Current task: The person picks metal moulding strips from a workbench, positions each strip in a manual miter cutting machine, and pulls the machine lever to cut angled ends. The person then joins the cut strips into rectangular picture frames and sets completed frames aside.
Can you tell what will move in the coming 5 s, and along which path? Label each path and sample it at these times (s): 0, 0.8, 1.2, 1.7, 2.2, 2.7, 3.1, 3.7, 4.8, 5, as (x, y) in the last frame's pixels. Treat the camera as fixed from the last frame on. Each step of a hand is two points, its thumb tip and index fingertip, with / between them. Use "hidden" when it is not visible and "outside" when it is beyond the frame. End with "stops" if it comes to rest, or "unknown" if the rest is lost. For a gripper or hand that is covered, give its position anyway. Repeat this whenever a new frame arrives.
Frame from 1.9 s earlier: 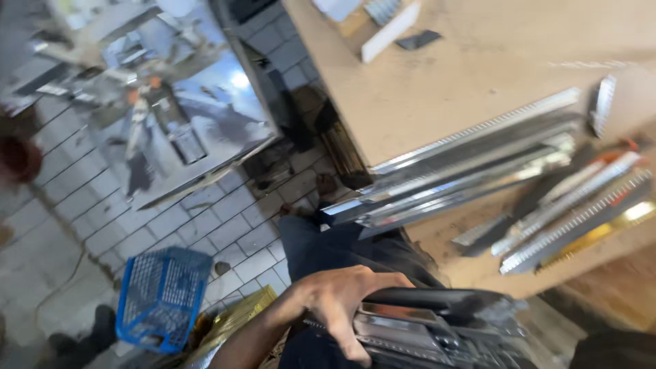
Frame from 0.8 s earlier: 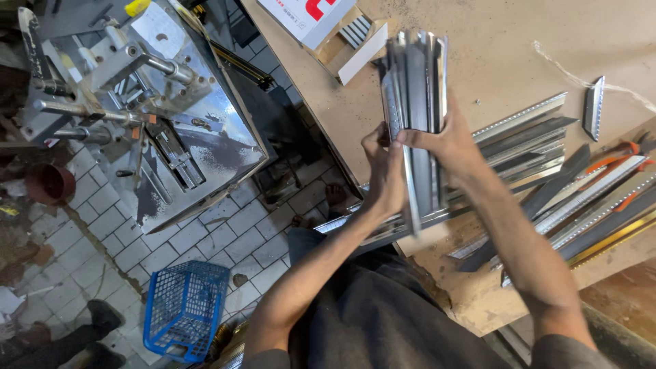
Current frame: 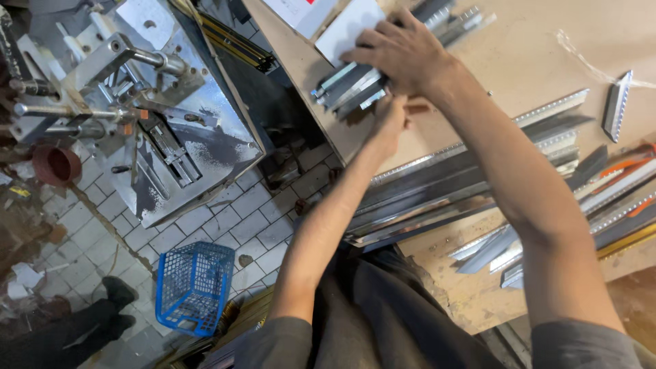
bundle of short moulding strips: (395, 62) (371, 32) stops
bundle of long moulding strips: (461, 179) (499, 195) (490, 181) (467, 164) (452, 172) (447, 173) (590, 182) (528, 147) (434, 161) (438, 152)
left hand: (407, 84)/(417, 82) (410, 175)/(404, 138) (418, 178)/(408, 137) (452, 193)/(416, 146) (455, 180)/(426, 153) (446, 190)/(412, 134) (470, 210)/(424, 140) (451, 180)/(422, 136) (455, 221)/(460, 208) (412, 214)/(407, 186)
right hand: (389, 90)/(342, 56) (532, 207)/(549, 198) (434, 194)/(481, 187) (451, 175)/(479, 164) (461, 163)/(461, 159) (432, 162)/(458, 143) (445, 183)/(509, 132) (415, 189)/(443, 127) (420, 188)/(377, 141) (426, 191)/(415, 140)

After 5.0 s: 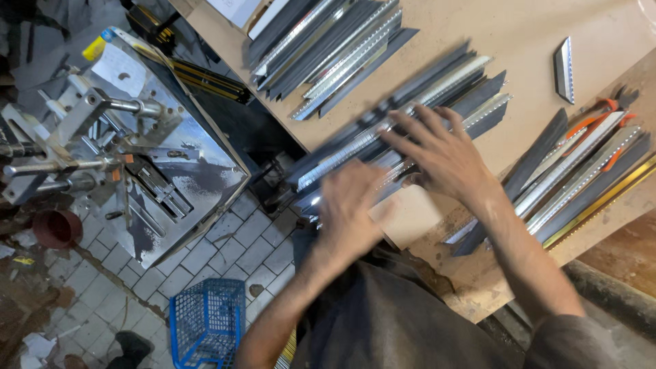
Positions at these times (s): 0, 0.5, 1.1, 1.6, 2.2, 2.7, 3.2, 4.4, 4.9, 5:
bundle of long moulding strips: (400, 133) (421, 132) (447, 133) (418, 157) stops
short silver moulding strip: hidden hidden (354, 70) (368, 66) (155, 203) (132, 190) (145, 187) (138, 195) hidden hidden
long silver moulding strip: hidden hidden hidden hidden hidden (266, 173) (265, 153) (262, 148) (502, 81) (488, 83)
left hand: (397, 203)/(384, 176) (399, 171)/(361, 139) (384, 133)/(379, 99) (329, 92)/(316, 82) (172, 240)/(152, 221) (152, 196)/(139, 190) (165, 194)/(148, 185) (163, 201)/(149, 193) (193, 216)/(166, 206) (182, 199)/(159, 190)
right hand: (409, 180)/(385, 131) (408, 184)/(441, 149) (472, 156)/(488, 153) (574, 185)/(564, 184) (314, 102)/(298, 78) (209, 183)/(193, 172) (196, 161)/(183, 152) (241, 190)/(220, 158) (458, 146)/(478, 111) (440, 131)/(453, 107)

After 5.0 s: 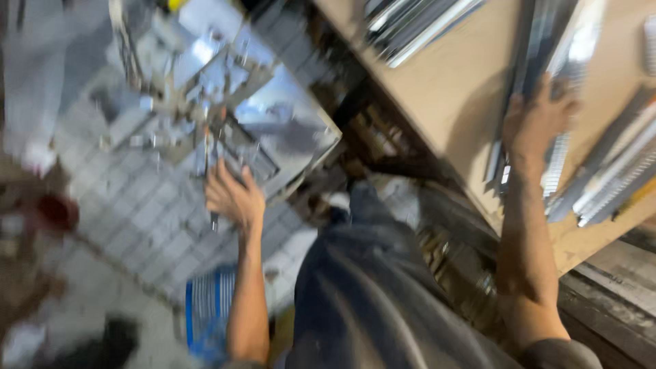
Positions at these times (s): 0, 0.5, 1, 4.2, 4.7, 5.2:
long silver moulding strip: (562, 51) (493, 109) stops
left hand: (247, 166)/(222, 157) (241, 170)/(220, 160) (241, 168)/(213, 159) (201, 206)/(221, 191) (240, 298)/(249, 295) (289, 299)/(291, 293)
right hand: (521, 96)/(545, 69) (345, 110)/(313, 121) (337, 113)/(309, 108) unknown

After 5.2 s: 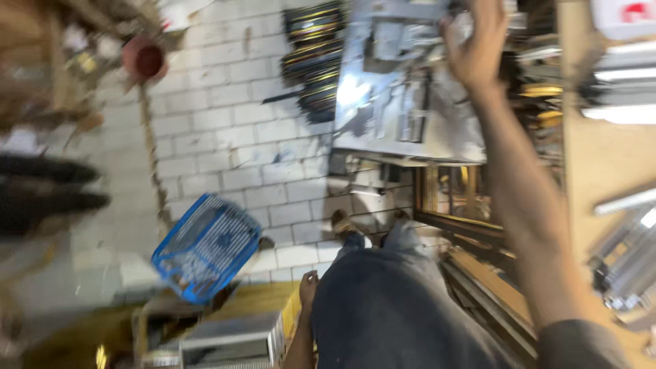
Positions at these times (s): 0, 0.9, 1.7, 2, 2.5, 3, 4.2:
short silver moulding strip: hidden hidden (645, 143) (629, 142) (381, 115) (387, 104) (389, 99)
long silver moulding strip: hidden hidden outside (601, 264) (491, 177) (475, 144) (475, 143)
left hand: (318, 259)/(319, 256) (604, 121)/(626, 96) (598, 144)/(602, 134) (579, 157)/(583, 132) (360, 137)/(360, 123) (387, 116)/(387, 100) (390, 109)/(393, 93)
right hand: (450, 20)/outside outside outside unknown

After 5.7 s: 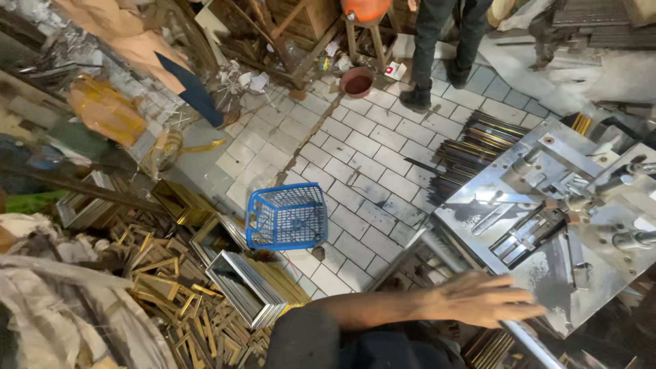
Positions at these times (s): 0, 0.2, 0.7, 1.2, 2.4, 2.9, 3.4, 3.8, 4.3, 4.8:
short silver moulding strip: hidden (603, 336) (541, 257) (554, 281) (560, 272) stops
long silver moulding strip: hidden hidden (434, 312) (423, 344) (423, 334) (425, 335) (426, 335) (426, 337) (428, 338) (427, 332)
short silver moulding strip: (398, 261) (403, 247) (321, 256) (365, 256) (389, 251) stops
long silver moulding strip: (497, 307) (505, 307) (381, 302) (452, 225) (463, 224) stops
left hand: (511, 314)/(537, 310) (512, 304)/(539, 305) (383, 285)/(386, 281) (446, 236)/(467, 225) (551, 234)/(552, 214) (550, 233)/(552, 217) (555, 235)/(556, 218) (556, 233)/(561, 218) unknown
right hand: (586, 330)/(585, 324) (547, 313)/(540, 304) (534, 300)/(564, 287) (545, 321)/(561, 311) (546, 278)/(556, 272) stops

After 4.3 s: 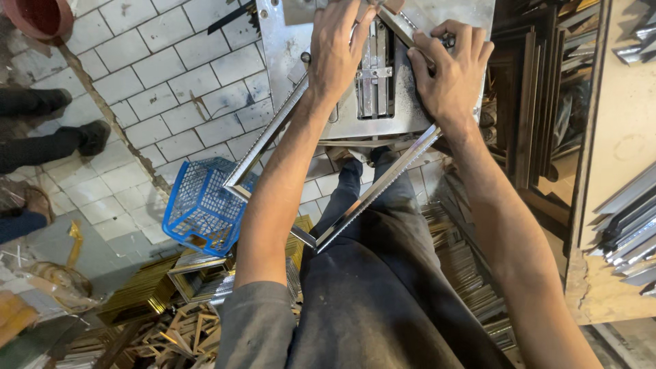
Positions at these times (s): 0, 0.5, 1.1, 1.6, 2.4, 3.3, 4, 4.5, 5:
short silver moulding strip: (415, 43) (415, 46) (407, 47) (414, 46) (416, 40) (418, 39) (130, 242) (263, 217) (266, 207)
long silver moulding strip: (379, 187) (380, 186) (380, 186) (379, 186) (378, 186) (378, 175) (80, 166) (288, 128) (273, 116)
short silver moulding strip: (272, 217) (273, 217) (272, 218) (271, 218) (269, 217) (258, 199) (230, 141) (403, 68) (410, 36)
long silver moulding strip: (293, 100) (295, 100) (292, 98) (293, 102) (292, 95) (297, 85) (222, 218) (382, 193) (373, 179)
right hand: (411, 48)/(414, 34) (410, 53)/(413, 34) (410, 55)/(413, 35) (411, 53)/(414, 35) (410, 48)/(413, 34) (413, 67)/(422, 24) (408, 51)/(412, 17) (402, 90)/(409, 41) (410, 50)/(408, 26)

